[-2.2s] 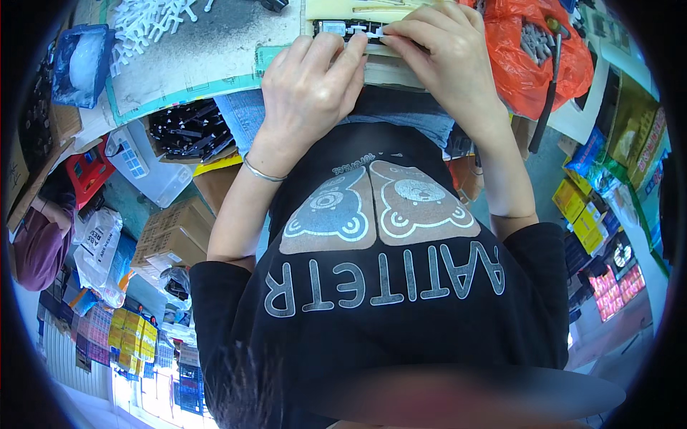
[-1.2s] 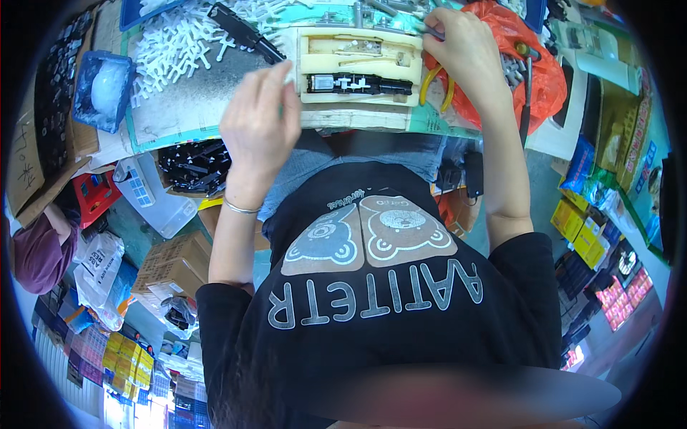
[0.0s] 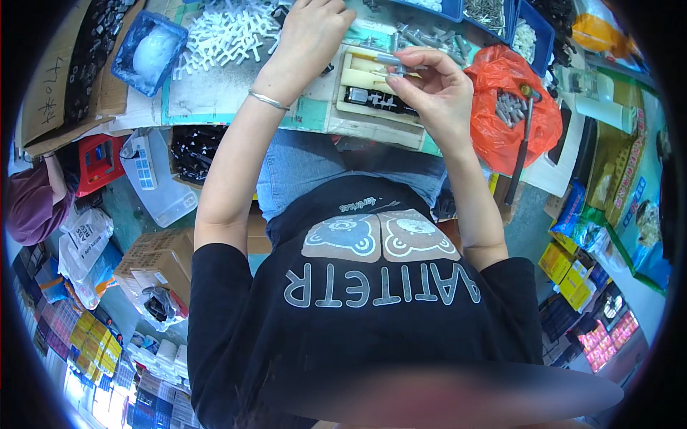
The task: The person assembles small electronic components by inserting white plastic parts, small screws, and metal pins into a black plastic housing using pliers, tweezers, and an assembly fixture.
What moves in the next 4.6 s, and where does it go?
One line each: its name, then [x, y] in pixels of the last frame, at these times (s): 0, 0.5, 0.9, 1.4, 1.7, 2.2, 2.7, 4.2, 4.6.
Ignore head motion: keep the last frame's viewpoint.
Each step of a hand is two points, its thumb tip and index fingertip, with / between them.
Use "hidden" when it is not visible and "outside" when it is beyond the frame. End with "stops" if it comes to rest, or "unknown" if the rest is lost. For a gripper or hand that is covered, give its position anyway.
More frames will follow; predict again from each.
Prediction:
gray plastic tube: [390, 60] [375, 65] [389, 60] [393, 59] [397, 47] [367, 56] [385, 84] [420, 109] [420, 109]
white cross-shaped plastic plunger: hidden [304, 11] [155, 50] [171, 36] [181, 27] [325, 54] [367, 86] hidden hidden
left hand: [332, 24]/[351, 13] [299, 25]/[296, 15] [152, 62]/[152, 49] [166, 50]/[169, 47] [167, 46]/[169, 41] [302, 53]/[305, 37] [356, 98]/[360, 77] [275, 42]/[307, 25] [296, 62]/[303, 30]
right hand: [390, 80]/[399, 57] [381, 85]/[384, 66] [393, 80]/[395, 61] [394, 78]/[396, 59] [391, 68]/[398, 46] [375, 87]/[380, 53] [398, 113]/[400, 88] [433, 112]/[437, 95] [533, 103]/[540, 102]

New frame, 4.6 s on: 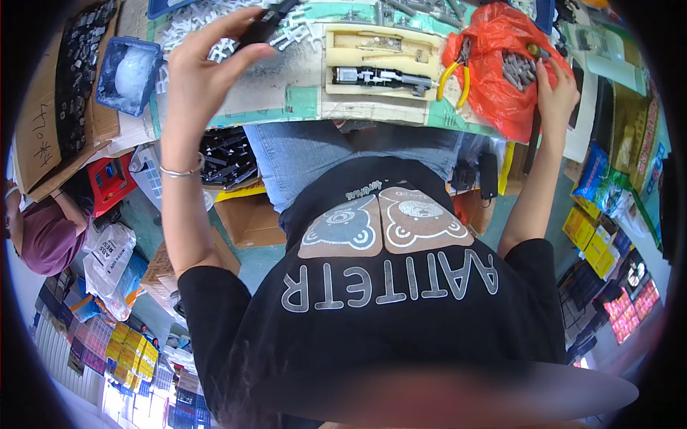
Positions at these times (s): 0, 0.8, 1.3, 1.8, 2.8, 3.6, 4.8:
black plastic housing cover: [266, 21] [391, 76] [401, 77] [402, 73] [399, 73] [401, 72] [378, 71]
small hammer with yellow tip: [540, 86] [559, 94] [479, 100] [461, 93] [461, 93] [483, 91] [370, 75]
left hand: [271, 54]/[271, 20] [375, 91]/[380, 72] [376, 82]/[373, 79] [377, 82]/[379, 66] [372, 88]/[384, 67] [373, 86]/[381, 65] [384, 129]/[381, 126]
right hand: [540, 63]/[548, 61] [561, 60]/[557, 58] [461, 93]/[461, 80] [448, 92]/[451, 87] [446, 96]/[445, 84] [465, 89]/[464, 85] [363, 82]/[367, 67]

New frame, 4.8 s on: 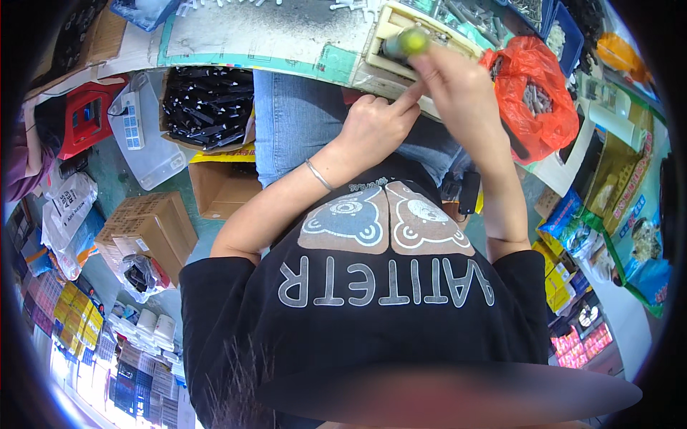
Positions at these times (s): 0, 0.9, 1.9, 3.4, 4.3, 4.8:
black plastic housing cover: [395, 51] [395, 51] [395, 51] [424, 56] hidden hidden
small hammer with yellow tip: [419, 59] [554, 132] stops
yellow-handled pliers: [491, 75] [491, 75] [483, 88] [491, 93] [489, 78] [489, 78]
left hand: [403, 118]/[401, 114] [420, 78]/[429, 62] [427, 75]/[441, 63] [455, 66]/[463, 49] [235, 178]/[235, 174] [241, 178]/[239, 169]
right hand: [414, 62]/[418, 51] [495, 101]/[497, 103] [475, 103]/[487, 106] [460, 111]/[465, 118] outside outside

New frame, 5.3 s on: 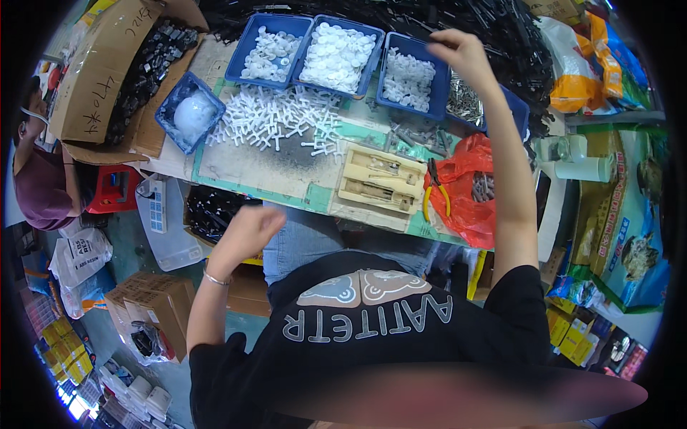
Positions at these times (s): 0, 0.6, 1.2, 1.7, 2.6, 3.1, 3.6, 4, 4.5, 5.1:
black plastic housing cover: [421, 41] [364, 126] [363, 128] [356, 131] stops
black plastic housing base: hidden [417, 13] [438, 40] [408, 156] [375, 189] [380, 192] [380, 189] [377, 189] stops
bunch of small motors: hidden hidden hidden hidden hidden hidden [165, 95] [168, 145] [291, 149] [306, 138]
small silver and black motor: hidden hidden hidden hidden hidden hidden hidden hidden [300, 167] [366, 185]
left hand: [282, 226]/[278, 219] [338, 138]/[338, 130] [346, 146]/[345, 134] [390, 160]/[394, 149] [194, 74]/[189, 59] [181, 57]/[158, 49] [170, 91]/[167, 88] [152, 126]/[156, 123] [283, 128]/[292, 123] [319, 147]/[320, 134]
right hand: [430, 48]/[430, 37] [419, 19]/[419, 7] [449, 40]/[452, 40] [402, 183]/[406, 167] [382, 197]/[393, 195] [389, 201]/[396, 198] [390, 198]/[397, 196] [386, 198]/[395, 191] [304, 179]/[301, 163] [370, 191]/[366, 181]

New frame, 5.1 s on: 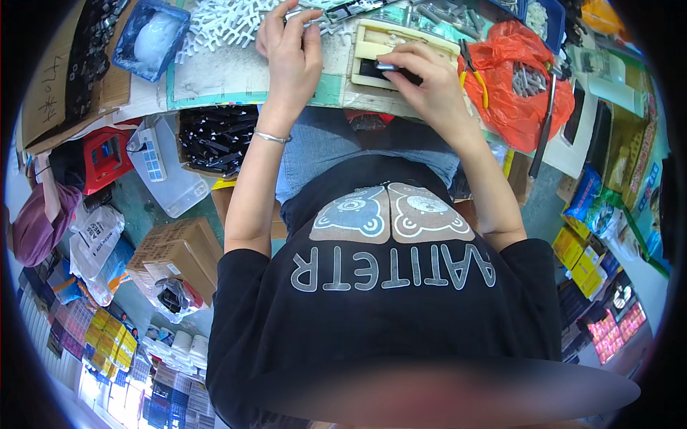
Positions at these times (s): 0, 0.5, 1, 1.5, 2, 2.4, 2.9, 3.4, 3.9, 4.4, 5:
small white plastic gear: hidden hidden hidden hidden outside [461, 24] [429, 82] [395, 73] stops
thin metal pin: hidden hidden hidden hidden outside [466, 31] [429, 82] hidden hidden hidden hidden
left hand: [318, 28]/[318, 13] [368, 78]/[376, 66] [378, 80]/[382, 66] outside outside [435, 18]/[448, 11] [410, 87]/[414, 82] [384, 96]/[391, 86] [381, 89]/[385, 79] [386, 39]/[378, 31] outside
right hand: [393, 74]/[386, 61] [403, 91]/[399, 81] [451, 59]/[454, 54] outside outside [473, 36]/[469, 33] [435, 90]/[427, 76] [402, 75]/[407, 70] [398, 79]/[401, 71] outside outside

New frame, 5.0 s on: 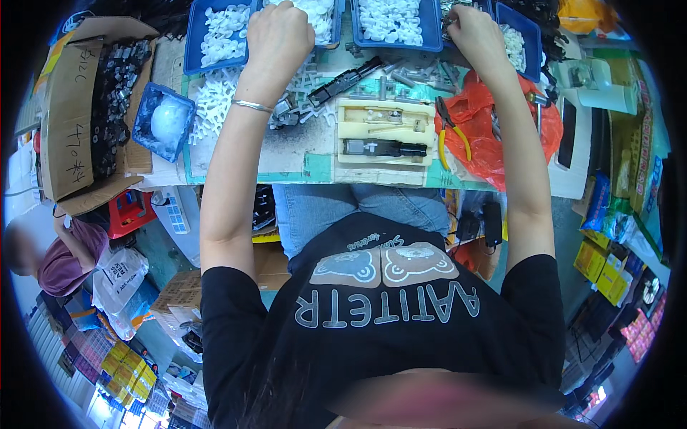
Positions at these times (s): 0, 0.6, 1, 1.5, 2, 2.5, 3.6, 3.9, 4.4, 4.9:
small white plastic gear: hidden [388, 101] [390, 119] [382, 168] [379, 150] stops
thin metal pin: hidden [397, 100] [395, 118] hidden hidden hidden hidden hidden hidden hidden
small white plastic gear: hidden hidden hidden hidden hidden hidden [362, 98] [376, 119] [383, 145] [395, 148]
thin metal pin: hidden hidden hidden hidden hidden hidden [373, 102] [384, 120] [388, 147] hidden
left hand: [308, 25]/[300, 24] [375, 93]/[379, 92] [377, 117]/[381, 111] [378, 173]/[367, 149] [382, 182]/[384, 159] [364, 155]/[356, 144] [340, 97]/[358, 84] [355, 118]/[373, 108] [382, 157]/[378, 131] [374, 160]/[370, 138]
right hand: [453, 24]/[454, 19] [398, 108]/[420, 104] [399, 131]/[412, 131] [392, 175]/[391, 166] [387, 157]/[389, 149] [463, 31]/[469, 26] [384, 107]/[397, 100] [389, 135]/[406, 132] [392, 157]/[394, 148] [403, 155]/[407, 149]

